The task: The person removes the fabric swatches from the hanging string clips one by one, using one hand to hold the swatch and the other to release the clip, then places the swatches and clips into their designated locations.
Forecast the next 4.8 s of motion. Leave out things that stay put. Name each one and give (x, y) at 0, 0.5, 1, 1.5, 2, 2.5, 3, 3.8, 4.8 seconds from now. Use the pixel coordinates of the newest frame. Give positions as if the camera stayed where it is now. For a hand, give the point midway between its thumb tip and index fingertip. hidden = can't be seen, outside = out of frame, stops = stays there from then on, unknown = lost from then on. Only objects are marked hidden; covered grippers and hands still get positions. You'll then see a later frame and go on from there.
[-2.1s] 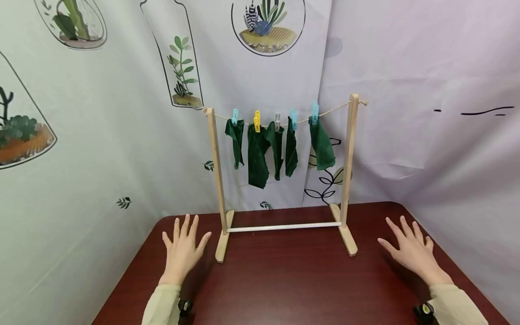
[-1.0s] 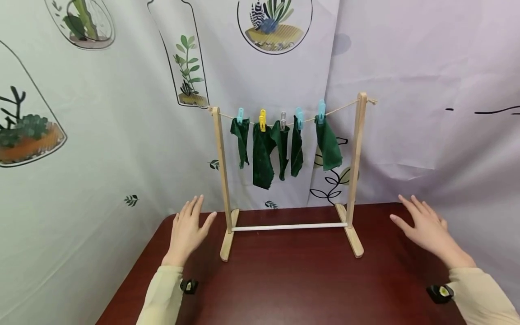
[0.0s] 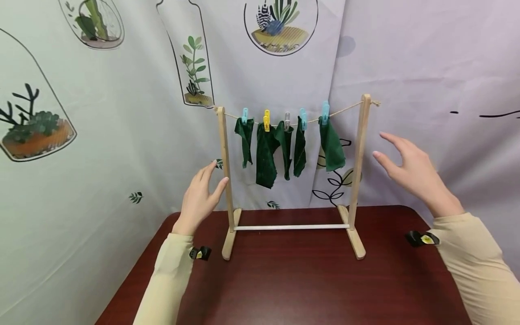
small green fabric swatch: (245, 137) (245, 137) (245, 137) (245, 137) (245, 137) (243, 136) (245, 135) (244, 140) (239, 148)
light blue clothespin: (245, 116) (245, 116) (245, 116) (245, 116) (245, 116) (245, 116) (246, 114) (244, 116) (257, 101)
left hand: (216, 171) (215, 159) (225, 145) (236, 139) (238, 137) (236, 139) (239, 138) (234, 139) (224, 138)
right hand: (378, 142) (334, 137) (301, 127) (281, 115) (262, 106) (245, 111) (240, 112) (238, 110) (256, 93)

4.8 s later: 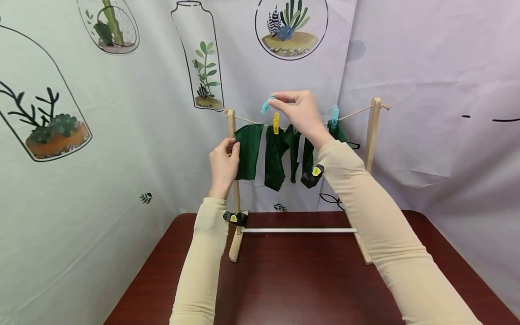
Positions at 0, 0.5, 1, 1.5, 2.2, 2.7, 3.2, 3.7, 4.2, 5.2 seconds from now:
small green fabric swatch: (249, 150) (230, 161) (203, 177) (185, 197) (175, 231) (177, 255) (178, 262) (180, 262) (193, 250) (215, 242)
light blue clothespin: (266, 105) (298, 99) (340, 99) (378, 122) (405, 169) (407, 198) (409, 210) (409, 218) (411, 224) (408, 244)
left hand: (234, 140) (219, 146) (190, 159) (172, 182) (164, 216) (165, 240) (167, 247) (170, 246) (180, 237) (205, 226)
right hand: (266, 97) (299, 90) (345, 92) (386, 116) (413, 167) (417, 198) (419, 210) (418, 217) (420, 223) (408, 234)

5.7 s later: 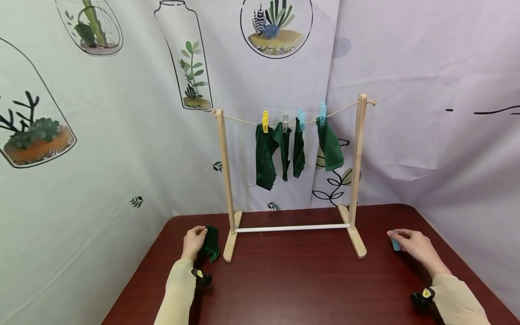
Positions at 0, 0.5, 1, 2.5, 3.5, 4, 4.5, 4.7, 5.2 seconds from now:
light blue clothespin: (396, 244) (391, 246) (389, 246) (384, 242) stops
left hand: (200, 231) (201, 235) (201, 236) (197, 236) (203, 168) (225, 156) (243, 151) (246, 147) (253, 136)
right hand: (393, 234) (387, 236) (382, 237) (385, 231) (389, 143) (358, 109) (310, 97) (296, 95) (274, 100)

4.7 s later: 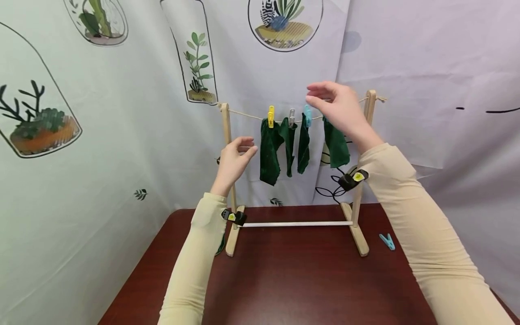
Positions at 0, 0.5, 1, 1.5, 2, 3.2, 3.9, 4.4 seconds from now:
yellow clothespin: (271, 116) (271, 116) (271, 116) (270, 120) (271, 121) (271, 120) (275, 106) (278, 102)
left hand: (251, 142) (258, 131) (260, 131) (257, 134) stops
right hand: (304, 90) (282, 95) (270, 102) (266, 107) (265, 111) (266, 107) (273, 91) (276, 89)

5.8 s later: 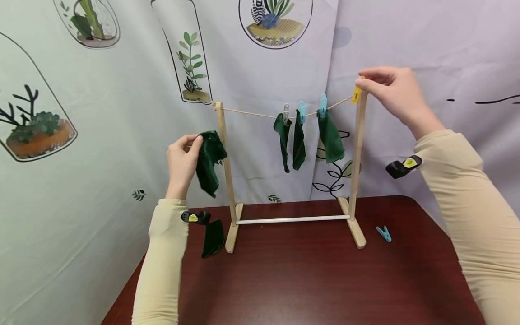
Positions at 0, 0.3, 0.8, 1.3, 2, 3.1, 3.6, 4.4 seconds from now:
large green fabric swatch: (208, 162) (192, 170) (174, 185) (170, 200) (178, 216) (186, 232) (183, 235) (194, 236)
yellow clothespin: (357, 94) (377, 100) (395, 119) (396, 141) (404, 176) (404, 214) (406, 226) (407, 235)
left hand: (195, 135) (177, 144) (158, 162) (155, 179) (165, 199) (172, 217) (170, 221) (184, 230)
right hand: (356, 75) (377, 82) (397, 102) (399, 126) (404, 164) (403, 203) (404, 216) (406, 225)

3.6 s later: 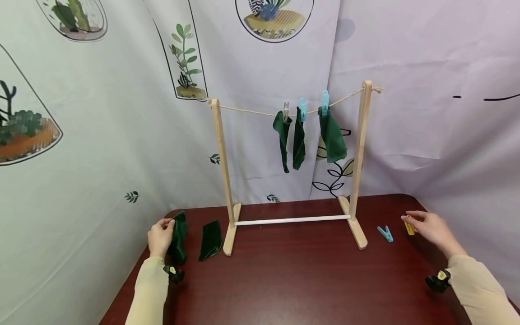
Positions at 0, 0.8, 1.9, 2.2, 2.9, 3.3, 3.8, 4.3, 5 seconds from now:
large green fabric swatch: (179, 238) (190, 239) (189, 241) (185, 243) stops
yellow clothespin: (409, 227) (410, 236) stops
left hand: (165, 223) (180, 233) (181, 235) (176, 232) (166, 212) (172, 204) (188, 185) (207, 170) (231, 148)
right hand: (407, 216) (408, 225) (404, 229) (405, 227) (411, 206) (410, 195) (399, 182) (390, 166) (370, 136)

